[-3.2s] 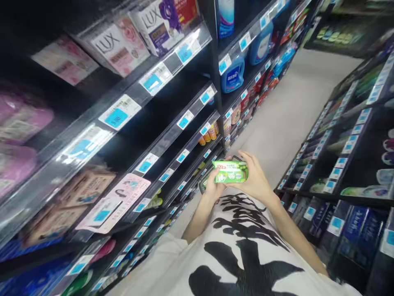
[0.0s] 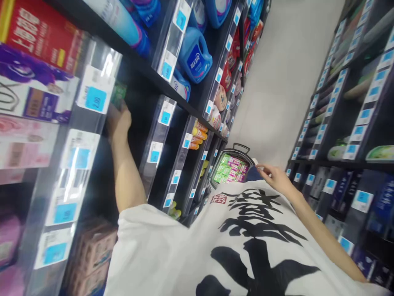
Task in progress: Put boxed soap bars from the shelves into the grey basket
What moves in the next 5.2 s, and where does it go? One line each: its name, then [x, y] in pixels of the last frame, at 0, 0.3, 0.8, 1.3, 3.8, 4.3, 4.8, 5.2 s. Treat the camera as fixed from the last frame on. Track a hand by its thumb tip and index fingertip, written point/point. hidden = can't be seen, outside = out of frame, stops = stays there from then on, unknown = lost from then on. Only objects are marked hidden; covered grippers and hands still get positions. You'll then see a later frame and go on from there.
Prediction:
green wrapped soap bar: hidden hidden hidden hidden [250, 200] [231, 179] [228, 192] [225, 189]
right hand: [258, 170]/[254, 168] [256, 190]/[251, 189] [245, 181]/[247, 181] [260, 155]/[263, 161] unknown

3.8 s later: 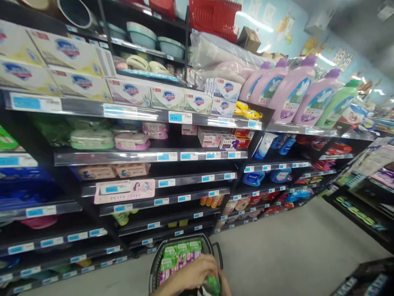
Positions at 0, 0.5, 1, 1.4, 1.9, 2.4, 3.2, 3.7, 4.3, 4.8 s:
green wrapped soap bar: [212, 284] [231, 237] [225, 240] [221, 239] [213, 231] [219, 233] [220, 235] [203, 243] [201, 244] [202, 239]
left hand: [215, 281]/[218, 288] [221, 237]/[220, 233] [219, 232]/[219, 226] [211, 225]/[213, 225] [202, 217]/[203, 221] [208, 223]/[201, 217] [213, 228]/[210, 215] [209, 236]/[215, 234] [210, 240]/[217, 239] [210, 236]/[216, 235]

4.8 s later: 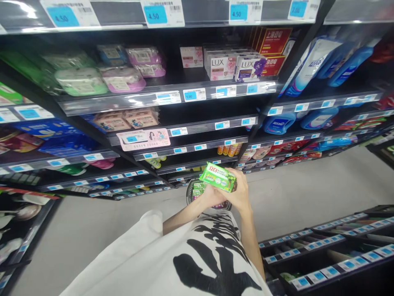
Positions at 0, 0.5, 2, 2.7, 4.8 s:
green wrapped soap bar: [218, 177] [231, 171] [232, 178] [227, 107] hidden
left hand: [225, 175]/[232, 174] [230, 172]/[235, 179] [227, 178]/[224, 169] [226, 110]/[223, 100] [248, 110]/[249, 102]
right hand: [219, 185]/[226, 170] [233, 178]/[240, 167] [232, 189]/[243, 171] [246, 202]/[241, 201] [245, 206]/[241, 206]

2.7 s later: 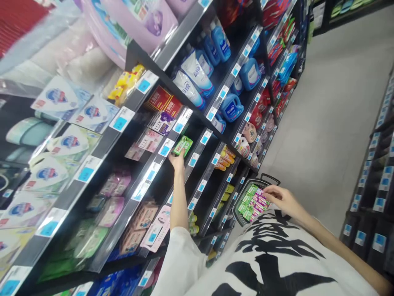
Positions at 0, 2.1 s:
left hand: [184, 150]/[175, 147] [193, 135]/[189, 129]
right hand: [263, 194]/[263, 195] [271, 195]/[272, 196]

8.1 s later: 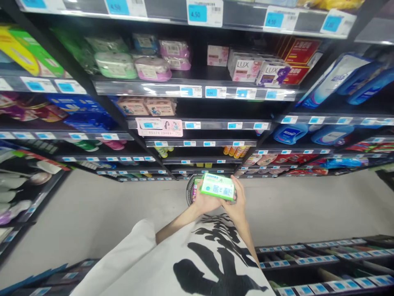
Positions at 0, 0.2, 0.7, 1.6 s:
green wrapped soap bar: [218, 186] [216, 189] [222, 188] [236, 182]
left hand: [206, 177]/[229, 179] [204, 180]/[229, 179] [212, 178]/[234, 180] [235, 184]/[234, 175]
right hand: [221, 195]/[232, 178] [220, 197]/[231, 182] [225, 196]/[238, 181] [239, 185]/[238, 179]

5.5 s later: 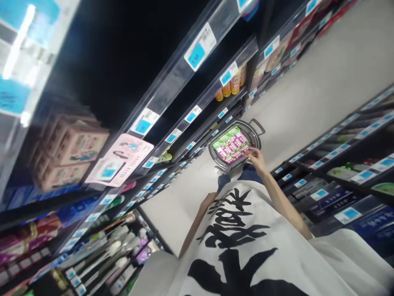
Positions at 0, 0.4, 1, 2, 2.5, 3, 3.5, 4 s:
green wrapped soap bar: hidden [235, 131] [235, 131] [244, 149] [266, 167] [278, 161] [261, 168] [265, 161]
right hand: [246, 154]/[249, 149] [229, 152]/[232, 152] unknown

